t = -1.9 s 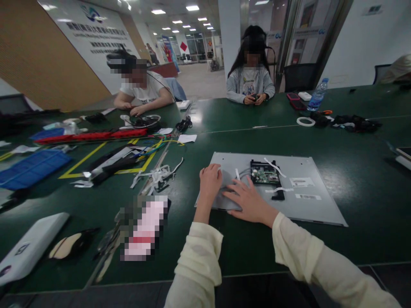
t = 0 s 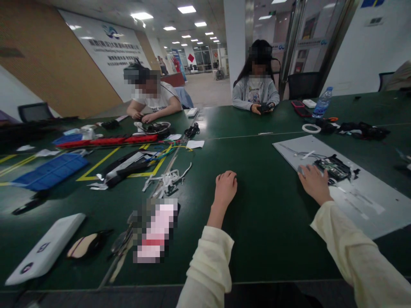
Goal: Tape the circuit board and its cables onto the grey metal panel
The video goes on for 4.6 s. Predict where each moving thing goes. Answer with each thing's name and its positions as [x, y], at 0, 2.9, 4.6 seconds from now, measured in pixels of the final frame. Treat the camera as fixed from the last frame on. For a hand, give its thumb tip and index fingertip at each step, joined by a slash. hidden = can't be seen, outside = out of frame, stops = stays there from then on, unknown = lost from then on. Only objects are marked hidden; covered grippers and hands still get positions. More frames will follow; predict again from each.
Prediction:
grey metal panel: [340, 181] [355, 176] [355, 176]
circuit board in black bracket with cables: [334, 169] [356, 153] [264, 192]
white tape strip: [308, 155] [308, 155] [322, 151]
left hand: [235, 179]/[238, 176] [238, 180]/[241, 178] [264, 191]/[261, 180]
right hand: [301, 174]/[301, 167] [368, 162]/[368, 167] [325, 137]/[323, 136]

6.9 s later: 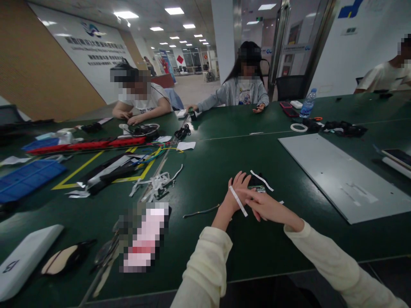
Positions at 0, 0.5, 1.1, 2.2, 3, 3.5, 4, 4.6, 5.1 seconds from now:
grey metal panel: [339, 172] [340, 172] [341, 171] [307, 179] [275, 194] [267, 197] stops
circuit board in black bracket with cables: [256, 190] [255, 192] [254, 188] [251, 179] [256, 180] [256, 181] [261, 185] stops
white tape strip: [238, 201] [230, 199] [229, 198] [224, 195] [227, 196] [230, 197] [236, 199] [236, 198] [215, 219]
left hand: [254, 190]/[252, 177] [255, 204]/[248, 175] [253, 201]/[246, 172] [250, 191]/[240, 163] [254, 192]/[243, 162] [256, 194]/[245, 165] [261, 199]/[251, 170] [260, 200]/[250, 171] [234, 202]/[228, 186]
right hand: [247, 200]/[239, 191] [307, 169]/[315, 164] [307, 172]/[314, 165] [289, 199]/[285, 183] [292, 233]/[273, 217] [303, 207]/[291, 196] [304, 200]/[298, 184] stops

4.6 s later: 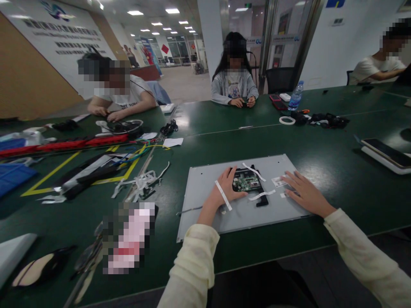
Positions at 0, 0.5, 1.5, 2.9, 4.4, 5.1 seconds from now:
white tape strip: [223, 195] [201, 218] [227, 191] [225, 192] [239, 187] [238, 186]
left hand: [247, 195]/[237, 167] [221, 198]/[214, 183] [245, 189]/[240, 165] [246, 188]/[236, 169] [245, 174]/[250, 168] [244, 175]/[250, 171]
right hand: [288, 193]/[282, 178] [288, 193]/[283, 179] [288, 193]/[283, 179] [275, 184]/[269, 179] [259, 176]/[250, 172] [259, 175]/[251, 170]

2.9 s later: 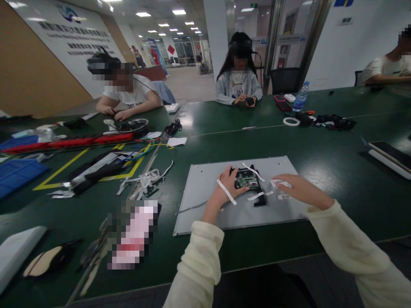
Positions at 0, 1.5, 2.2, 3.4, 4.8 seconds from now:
white tape strip: [227, 192] [241, 187] stops
left hand: [248, 188]/[238, 169] [248, 174]/[252, 169] [247, 175]/[253, 171] stops
right hand: [278, 185]/[271, 180] [261, 177]/[253, 173] [261, 176]/[253, 171] [260, 177]/[258, 175] [262, 179]/[259, 179]

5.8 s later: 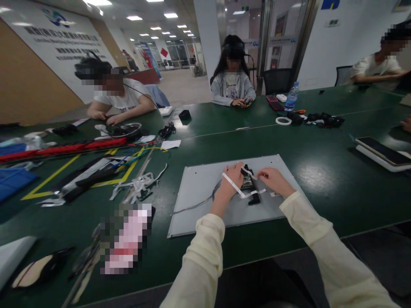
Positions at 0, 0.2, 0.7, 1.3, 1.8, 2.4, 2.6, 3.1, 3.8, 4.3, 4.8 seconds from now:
white tape strip: [234, 186] [232, 194] [240, 212] [239, 210] [243, 209] [236, 213] [236, 213] [227, 216] [213, 183] [208, 192] [210, 194]
left hand: [239, 174]/[244, 164] [241, 176]/[246, 173] [250, 193]/[252, 189] [251, 192]/[250, 198] [249, 192]/[248, 194] [240, 199]/[239, 201] [239, 199]/[239, 202] [238, 198]/[239, 203] [207, 209]/[204, 198] [207, 208]/[211, 199] [207, 210]/[212, 194]
right hand: [262, 177]/[257, 178] [262, 182]/[258, 182] [258, 191]/[260, 192] [259, 189]/[260, 191] [260, 190]/[260, 188] [271, 188]/[269, 185] [270, 191]/[267, 185] [244, 231]/[236, 231] [224, 189]/[215, 182] [220, 199]/[208, 193] [217, 206]/[216, 208]

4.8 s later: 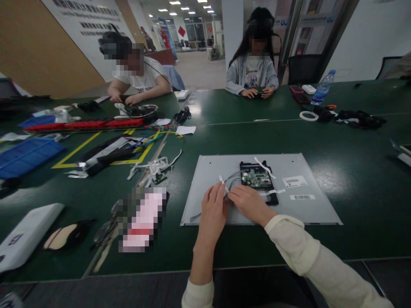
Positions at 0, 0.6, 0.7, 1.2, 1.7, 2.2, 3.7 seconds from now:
grey metal panel: [257, 188] [257, 188] [257, 188] [257, 188] [257, 188] [257, 188] [333, 168]
white tape strip: [224, 185] [226, 189] [226, 191] [233, 198] hidden hidden [312, 138]
left hand: [221, 202]/[227, 186] [223, 198]/[226, 184] [225, 197]/[226, 183] [232, 197]/[226, 180] [228, 163]/[222, 149] [221, 164]/[216, 152] [226, 169]/[224, 161]
right hand: [231, 200]/[230, 201] [232, 225]/[227, 203] [233, 228]/[227, 203] [239, 242]/[234, 214] [226, 219]/[218, 196] [224, 223]/[216, 201] [286, 147]/[290, 143]

